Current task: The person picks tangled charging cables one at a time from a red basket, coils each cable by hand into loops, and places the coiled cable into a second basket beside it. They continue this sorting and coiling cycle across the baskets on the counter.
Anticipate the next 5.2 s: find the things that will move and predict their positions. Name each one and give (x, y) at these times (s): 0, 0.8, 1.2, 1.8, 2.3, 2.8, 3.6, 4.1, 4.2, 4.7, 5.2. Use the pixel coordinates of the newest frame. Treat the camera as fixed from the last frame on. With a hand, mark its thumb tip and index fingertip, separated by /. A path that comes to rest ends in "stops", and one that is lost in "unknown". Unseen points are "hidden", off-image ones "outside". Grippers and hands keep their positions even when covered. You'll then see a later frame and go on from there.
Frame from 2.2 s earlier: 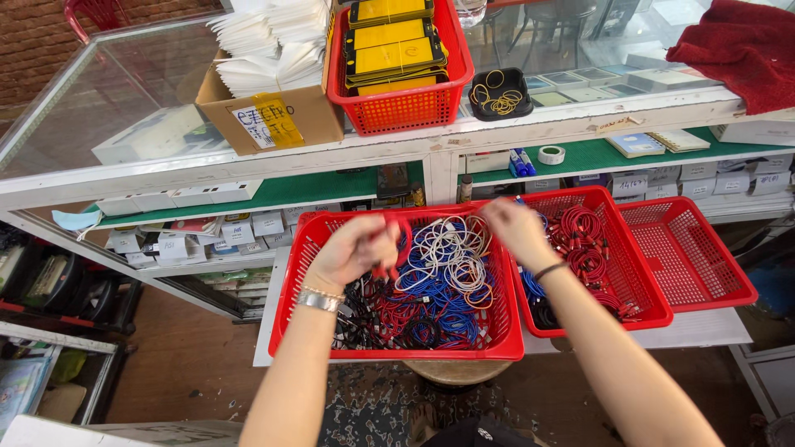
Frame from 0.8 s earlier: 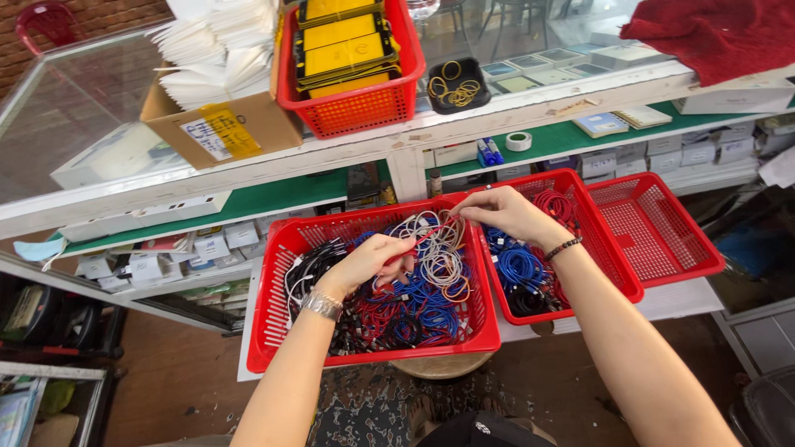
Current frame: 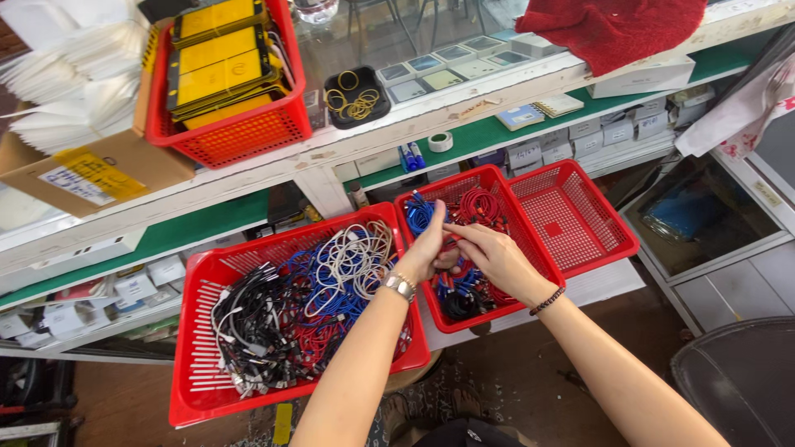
red charging cable: (450, 245) (494, 269) hidden hidden hidden hidden hidden hidden hidden hidden hidden
white charging cable: (342, 263) (342, 263) (355, 253) (311, 255) (338, 283) (462, 244) (405, 220) (312, 252) (305, 257) (321, 236) (324, 244)
left hand: (440, 201)/(460, 252) (495, 282)/(490, 257) (349, 253)/(331, 255) (308, 253)/(325, 253) (254, 289)/(267, 288) (324, 266)/(323, 275) (359, 214)/(369, 218) (320, 204)/(335, 212) (308, 202)/(324, 211) (312, 284)/(325, 287) (332, 220)/(346, 224)
right hand: (460, 246)/(448, 226) (499, 254)/(493, 236) (451, 230)/(450, 222) (352, 209)/(340, 206) (481, 133)/(467, 129) (550, 112)/(531, 101) (538, 141)/(519, 130) (347, 231)/(339, 222) (339, 232)/(335, 234) (414, 124)/(410, 137) (361, 186)/(344, 201)

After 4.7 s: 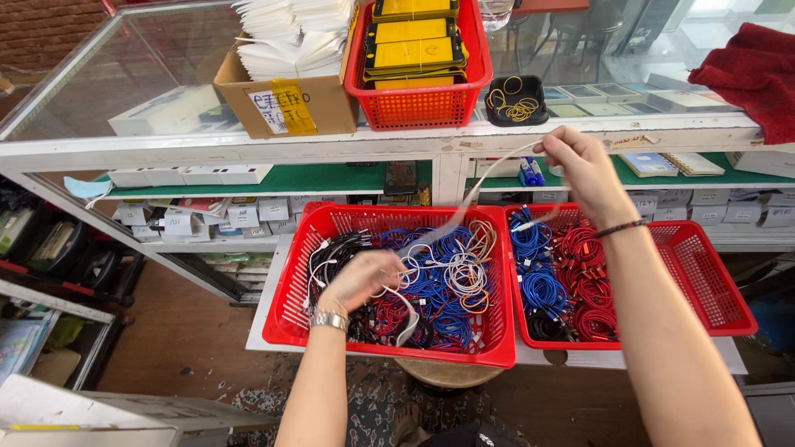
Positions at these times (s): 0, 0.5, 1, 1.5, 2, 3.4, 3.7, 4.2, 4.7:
white charging cable: (462, 209) (474, 213) (426, 196) (421, 224) (423, 230) (418, 224) (426, 243) (451, 237) (450, 240)
left hand: (395, 259)/(403, 266) (438, 206)/(446, 214) (387, 214)/(400, 226) (398, 229)/(413, 254) (419, 214)/(430, 239) (423, 210)/(431, 221) (427, 218)/(438, 252) (442, 232)/(446, 232) (445, 244)/(447, 248)
right hand: (550, 139)/(542, 150) (484, 181)/(462, 191) (469, 188)/(466, 194) (446, 200)/(444, 200) (460, 203)/(453, 212) (421, 266)/(419, 272) (444, 240)/(438, 217) (460, 227)/(456, 223) (461, 229)/(461, 221)

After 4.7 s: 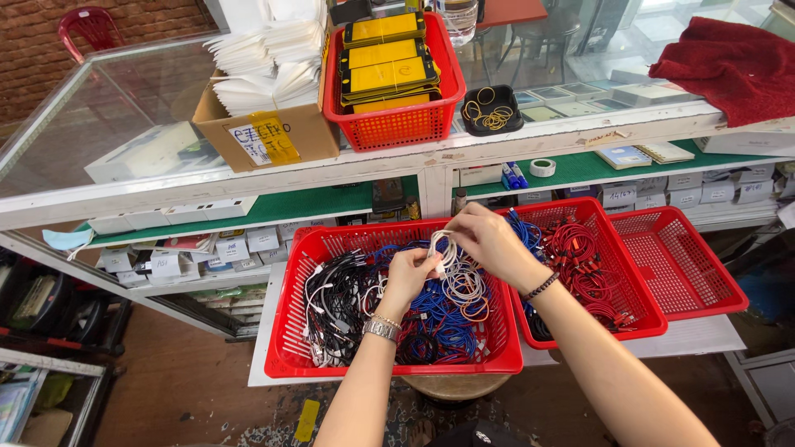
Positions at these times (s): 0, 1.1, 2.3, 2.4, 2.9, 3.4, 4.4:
white charging cable: (443, 251) (458, 253) (476, 237) (481, 238) (537, 257) (531, 314) hidden
white charging cable: (465, 282) (465, 282) (465, 282) (465, 282) (465, 282) (465, 283) (427, 246)
left hand: (439, 255)/(442, 258) (431, 261)/(446, 263) (456, 246)/(464, 244) (457, 246)/(468, 244) (512, 264)/(519, 262) (449, 263)/(449, 263) (405, 252)/(407, 252)
right hand: (454, 239)/(452, 231) (487, 248)/(479, 248) (491, 247)/(472, 236) (488, 254)/(475, 238) (554, 261)/(546, 239) (529, 311)/(517, 299) (452, 246)/(439, 243)

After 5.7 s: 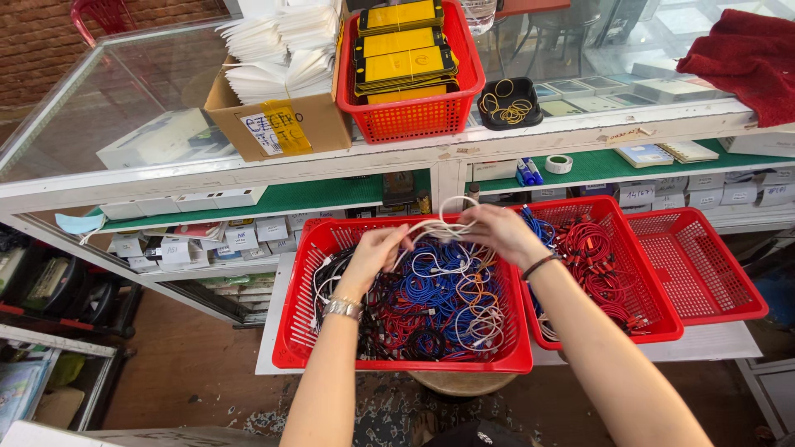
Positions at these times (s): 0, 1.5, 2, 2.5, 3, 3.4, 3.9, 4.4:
white charging cable: (443, 227) (423, 234) (443, 251) (437, 234) (442, 235) (444, 259) (450, 235) (491, 211)
left hand: (403, 227)/(411, 249) (385, 216)/(406, 224) (437, 241)/(437, 235) (376, 221)/(385, 219) (431, 242)/(432, 249) (398, 235)/(415, 249) (368, 245)/(377, 253) (390, 284)/(384, 315)
right hand: (473, 211)/(463, 217) (454, 218)/(454, 208) (438, 247)/(446, 243) (468, 224)/(465, 232) (462, 199)/(457, 209) (468, 201)/(466, 213) (494, 188)/(486, 191) (505, 173)/(495, 176)

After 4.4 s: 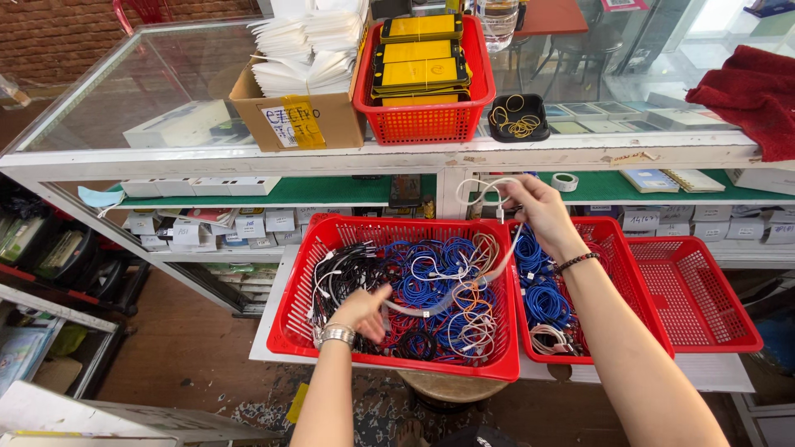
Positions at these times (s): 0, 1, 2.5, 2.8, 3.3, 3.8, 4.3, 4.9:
white charging cable: (491, 217) (460, 228) (438, 217) (434, 225) (444, 237) (383, 252) (397, 206) (415, 205)
left hand: (388, 285)/(380, 315) (438, 225)/(442, 226) (405, 259)/(415, 278) (427, 269)/(438, 271) (435, 281)/(441, 300) (318, 180)/(343, 180) (358, 192)/(376, 198) (382, 183)/(401, 199)
right hand: (510, 185)/(500, 187) (459, 192)/(444, 203) (463, 176)/(466, 174) (438, 182)/(437, 177) (449, 192)/(449, 182) (411, 271)/(410, 287) (443, 211)/(433, 216) (440, 208)/(429, 215)

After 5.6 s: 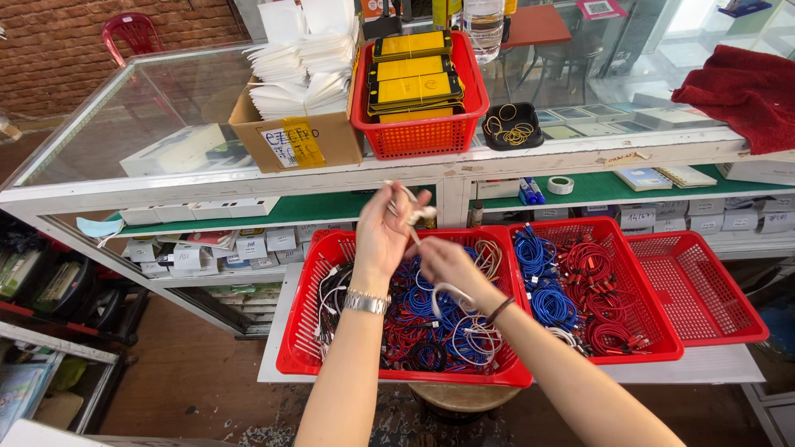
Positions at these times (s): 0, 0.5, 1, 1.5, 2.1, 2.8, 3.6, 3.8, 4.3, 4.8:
white charging cable: (411, 217) (412, 265) (404, 236) (423, 259) (441, 235) (435, 245) (437, 257) (453, 276) (450, 266) (427, 245)
left hand: (387, 187)/(402, 192) (406, 260)/(402, 289) (406, 218)/(417, 234) (408, 223)/(419, 249) (433, 233)/(442, 231) (431, 240)/(436, 240) (424, 245)/(444, 247) (440, 257)/(452, 267) (439, 251)/(446, 264) (424, 237)/(419, 244)
right hand: (423, 248)/(413, 260) (486, 220)/(482, 218) (405, 300)/(398, 308) (436, 242)/(432, 255) (463, 224)/(452, 228) (450, 235)/(449, 231) (458, 239)/(462, 218) (456, 241)/(448, 237) (459, 247)/(450, 254) (437, 256)/(449, 241)

